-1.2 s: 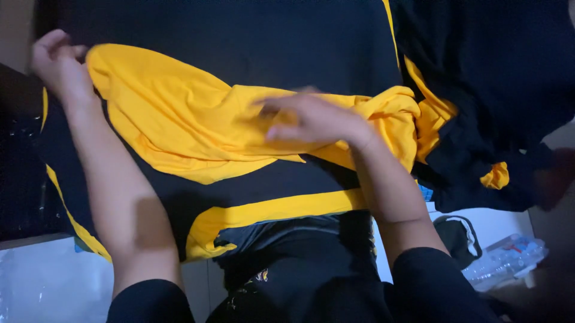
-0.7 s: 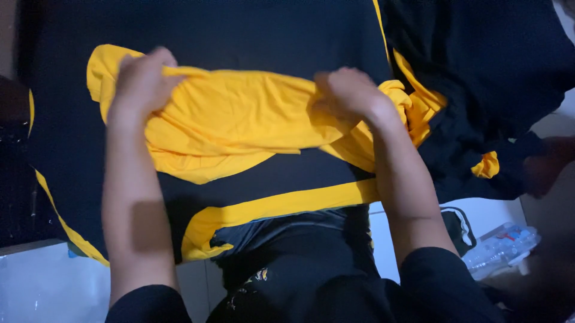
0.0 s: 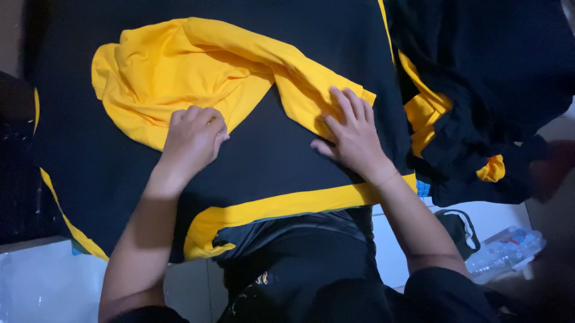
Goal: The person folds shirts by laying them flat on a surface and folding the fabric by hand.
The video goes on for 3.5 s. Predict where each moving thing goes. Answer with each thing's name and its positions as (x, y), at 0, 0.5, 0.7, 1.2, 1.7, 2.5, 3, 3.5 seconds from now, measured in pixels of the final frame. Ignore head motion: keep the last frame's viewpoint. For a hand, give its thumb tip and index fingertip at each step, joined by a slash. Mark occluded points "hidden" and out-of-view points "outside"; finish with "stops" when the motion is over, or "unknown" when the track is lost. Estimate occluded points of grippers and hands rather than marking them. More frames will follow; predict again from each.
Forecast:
yellow t-shirt: (216, 72) (227, 143) (229, 148) (239, 144) (249, 113) (251, 88) (254, 83) (245, 77)
left hand: (228, 138)/(224, 128) (97, 172)/(96, 169) (106, 128)/(104, 124) (230, 87)/(235, 71) (152, 50)/(136, 49) (147, 8)/(139, 10) outside (200, 111)/(195, 115)
right hand: (314, 138)/(321, 114) (387, 181)/(365, 168) (365, 123)/(360, 110) (326, 97)/(334, 95) (369, 5)/(380, 4) outside outside (356, 31)/outside

